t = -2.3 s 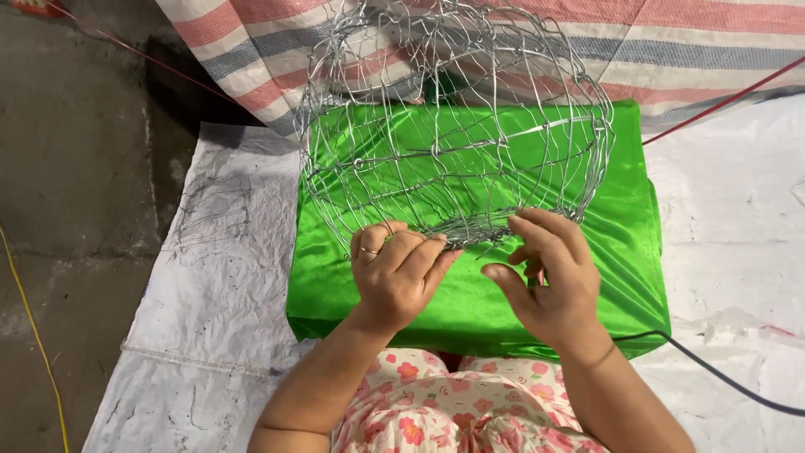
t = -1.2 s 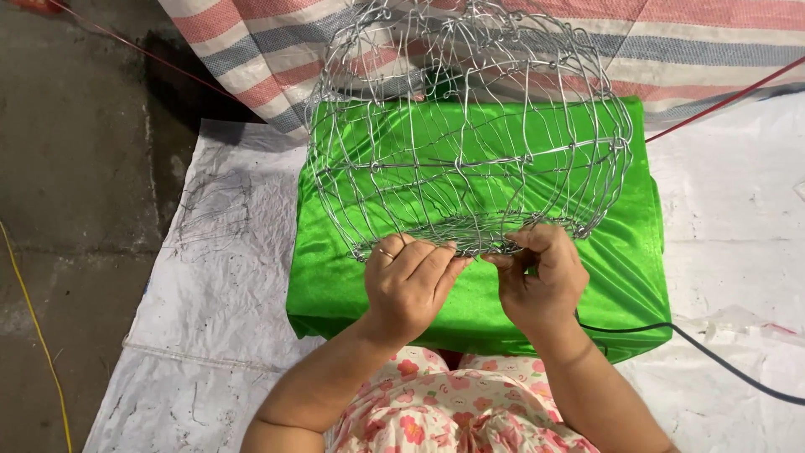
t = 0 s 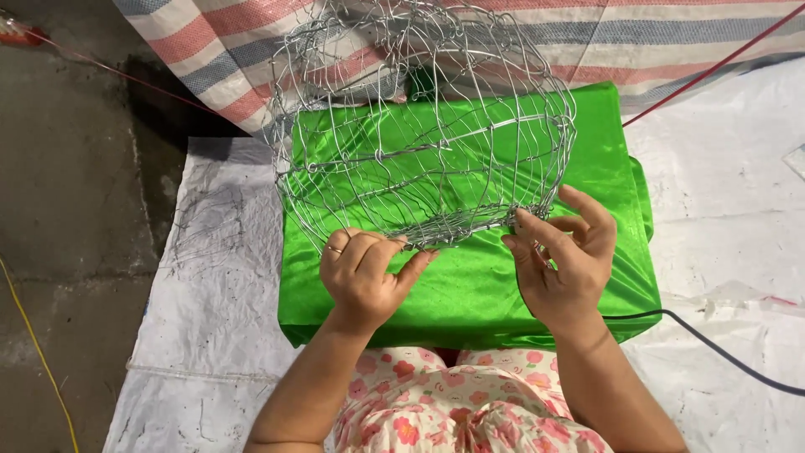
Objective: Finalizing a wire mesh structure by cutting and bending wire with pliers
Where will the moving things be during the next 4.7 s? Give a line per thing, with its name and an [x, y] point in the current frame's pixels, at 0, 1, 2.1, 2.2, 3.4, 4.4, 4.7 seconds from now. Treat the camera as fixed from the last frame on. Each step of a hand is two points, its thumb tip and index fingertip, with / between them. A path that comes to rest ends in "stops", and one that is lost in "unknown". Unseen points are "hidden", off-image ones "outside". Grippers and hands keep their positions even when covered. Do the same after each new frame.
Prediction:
silver wire mesh basket: [423, 128] [404, 126] [391, 179] [397, 182] [387, 193] [382, 228] [380, 231]
left hand: [432, 247]/[400, 244] [402, 231]/[378, 232] [318, 344]/[306, 322] [231, 326]/[233, 314] [232, 112]/[219, 86] [298, 148]/[292, 125] [315, 174]/[235, 125]
right hand: [513, 224]/[522, 207] [520, 210]/[523, 190] [482, 297]/[485, 290] [492, 298]/[495, 294] [489, 280]/[493, 250] [473, 175]/[450, 159] [437, 171]/[413, 145]

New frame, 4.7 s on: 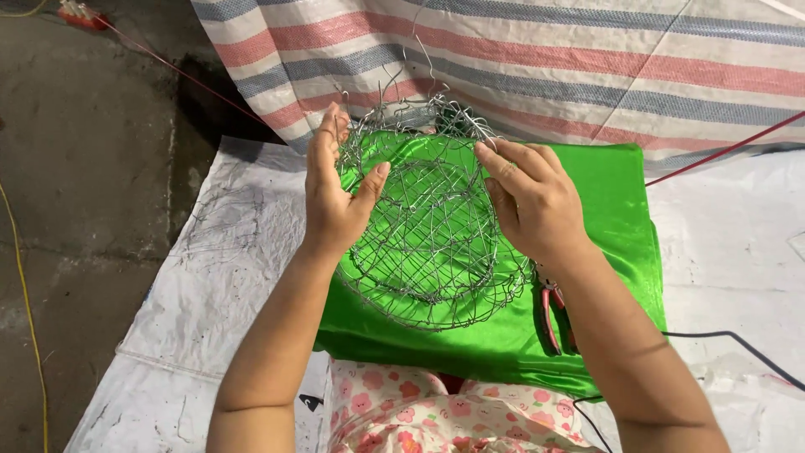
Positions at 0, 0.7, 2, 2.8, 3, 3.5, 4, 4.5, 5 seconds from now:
left hand: [385, 161]/[334, 107] [392, 169]/[341, 112] [380, 164]/[338, 119] [447, 227]/[435, 182] [442, 216]/[434, 162] [430, 199]/[435, 178] [433, 203]/[437, 178] [451, 229]/[435, 202] [443, 223]/[427, 210]
right hand: [491, 175]/[476, 148] [482, 155]/[476, 156] [482, 176]/[466, 163] [478, 169]/[480, 163] [479, 171]/[478, 172] [510, 186]/[508, 178] [501, 178]/[495, 172] [498, 190]/[486, 176] [474, 192]/[461, 172]

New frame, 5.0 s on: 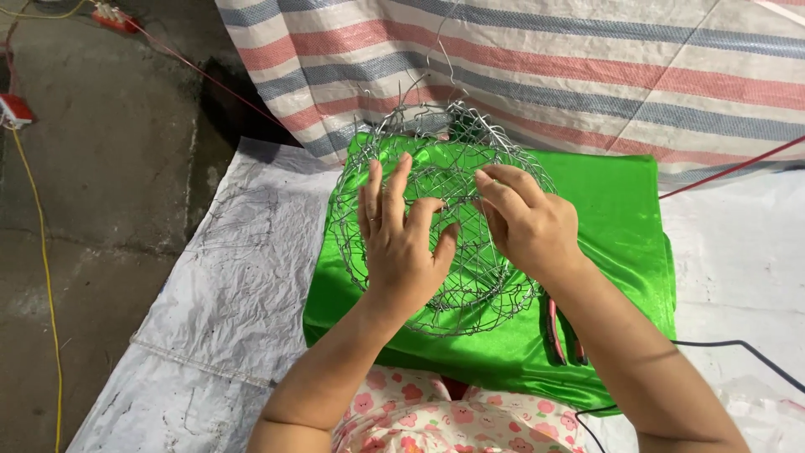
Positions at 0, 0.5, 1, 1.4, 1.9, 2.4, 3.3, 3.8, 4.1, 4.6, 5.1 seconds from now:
silver wire mesh basket: [440, 220] [431, 220] [433, 222] [445, 220] [449, 213] [450, 208] [468, 192] [468, 192] [468, 192] [475, 189] [475, 193]
red and black pliers: [561, 315] [561, 315] [561, 315] [561, 315] [561, 315] [561, 315] [557, 300] [584, 299] [546, 360] [498, 351] [507, 347]
left hand: [457, 224]/[442, 210] [452, 217]/[439, 210] [450, 239]/[427, 199] [428, 238]/[383, 172] [403, 235]/[367, 172] [333, 237]/[330, 202] [369, 285]/[348, 265] [427, 306]/[426, 299] [445, 289]/[439, 279] [469, 282]/[462, 263] [466, 285]/[463, 269]
right hand: [491, 194]/[479, 174] [474, 182]/[470, 184] [493, 195]/[491, 169] [496, 224]/[524, 168] [502, 211]/[532, 176] [530, 192]/[556, 160] [552, 295]/[578, 273] [557, 306]/[576, 321] [536, 381]/[522, 374] [494, 367]/[482, 354] [501, 360]/[502, 364]

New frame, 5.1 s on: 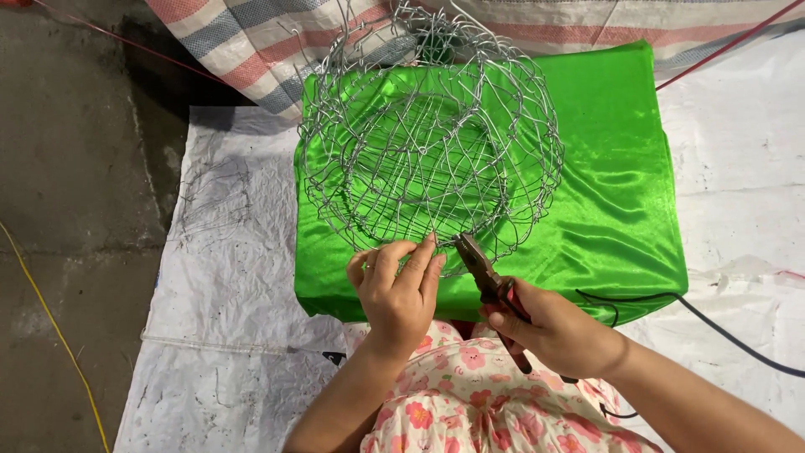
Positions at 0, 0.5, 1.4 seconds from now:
right hand: [494, 320]/[496, 322] [490, 313]/[486, 317] [491, 317]/[474, 310]

